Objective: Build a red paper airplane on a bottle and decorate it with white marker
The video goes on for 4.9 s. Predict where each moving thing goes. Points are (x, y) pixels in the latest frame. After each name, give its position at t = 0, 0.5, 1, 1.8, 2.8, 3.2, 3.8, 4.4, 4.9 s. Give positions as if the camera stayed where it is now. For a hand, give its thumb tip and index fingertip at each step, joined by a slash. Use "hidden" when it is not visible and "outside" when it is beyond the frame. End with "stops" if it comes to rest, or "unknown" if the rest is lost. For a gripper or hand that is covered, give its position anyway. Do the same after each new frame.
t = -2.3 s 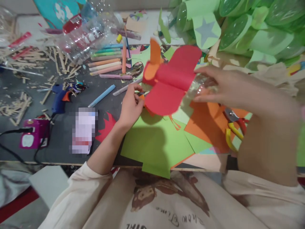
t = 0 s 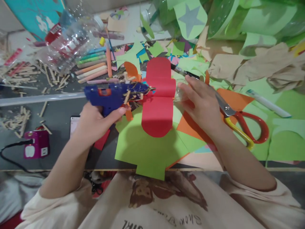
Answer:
blue hot glue gun: (110, 97) (123, 95) (135, 94) (123, 94) (109, 94) (112, 92) (127, 90) (31, 106) (49, 107)

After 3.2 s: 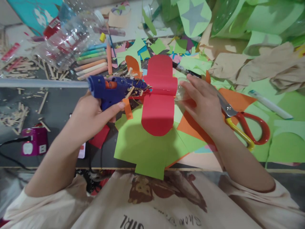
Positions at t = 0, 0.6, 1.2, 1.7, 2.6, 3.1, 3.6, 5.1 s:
narrow orange paper strip: (128, 109) (128, 109) (128, 109) (128, 109) (127, 109) (126, 109) (120, 115) (153, 94)
blue hot glue gun: (112, 89) (128, 87) (28, 102) (47, 104) (53, 107) stops
left hand: (125, 101)/(109, 121) (137, 98)/(119, 115) (59, 108)/(50, 107) (60, 103)/(55, 107) (127, 106)/(126, 97) (127, 105)/(124, 100) (128, 105)/(120, 103) (143, 115)/(144, 88)
right hand: (181, 99)/(176, 83) (182, 98)/(176, 83) (184, 99)/(177, 84) (182, 100)/(177, 83) (182, 98)/(175, 82) (182, 97)/(176, 82) (184, 97)/(179, 81) (172, 90)/(176, 98)

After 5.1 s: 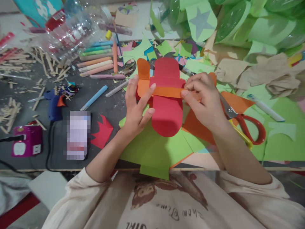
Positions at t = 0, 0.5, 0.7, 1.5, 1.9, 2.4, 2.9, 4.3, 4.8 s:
left hand: (153, 114)/(154, 87) (154, 111)/(157, 93) (154, 111)/(158, 93) (152, 109)/(158, 92) (150, 110)/(155, 90) (155, 115)/(161, 97) (154, 117)/(162, 96) (159, 95)/(130, 66) (163, 100)/(130, 65)
right hand: (181, 90)/(185, 98) (181, 90)/(184, 96) (181, 90)/(183, 96) (180, 91)/(179, 92) (187, 94)/(185, 87) (175, 109)/(168, 93) (169, 111)/(163, 96) (168, 93)/(179, 70) (166, 94)/(176, 72)

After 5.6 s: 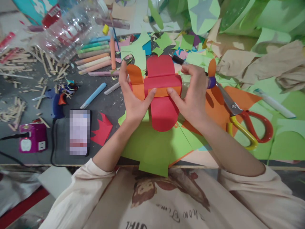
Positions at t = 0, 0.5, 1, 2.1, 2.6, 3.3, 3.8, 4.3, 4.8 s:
left hand: (156, 91)/(124, 61) (154, 91)/(125, 62) (155, 92)/(128, 64) (157, 95)/(123, 62) (154, 96)/(126, 64) (159, 98)/(128, 66) (161, 100)/(126, 66) (154, 99)/(123, 65) (154, 99)/(125, 68)
right hand: (169, 89)/(175, 64) (170, 86)/(174, 68) (169, 85)/(173, 69) (170, 90)/(177, 66) (174, 89)/(174, 70) (168, 91)/(174, 68) (163, 93)/(174, 69) (171, 92)/(176, 69) (173, 92)/(177, 64)

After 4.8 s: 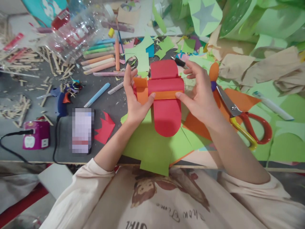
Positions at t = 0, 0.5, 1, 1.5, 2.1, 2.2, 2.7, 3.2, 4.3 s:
narrow orange paper strip: (166, 95) (168, 91) (165, 83) (165, 80) stops
red paper and bottle airplane: (166, 90) (168, 87) (164, 77) stops
white marker: (116, 88) (116, 88) (123, 86) (116, 79) (183, 117) (181, 116) (198, 99) (197, 97) (197, 101)
left hand: (156, 98)/(130, 68) (128, 92)/(123, 70) (121, 92)/(121, 90) (112, 88)/(112, 88) (165, 118)/(170, 114) (166, 117)/(170, 114) (123, 98)/(131, 98) (154, 103)/(153, 90) (109, 82)/(106, 87)
right hand: (175, 92)/(179, 66) (185, 99)/(189, 73) (183, 90)/(188, 65) (187, 102)/(181, 90) (166, 118)/(160, 109) (167, 115)/(158, 108) (197, 91)/(189, 98) (197, 85)/(189, 96) (195, 91)/(176, 97)

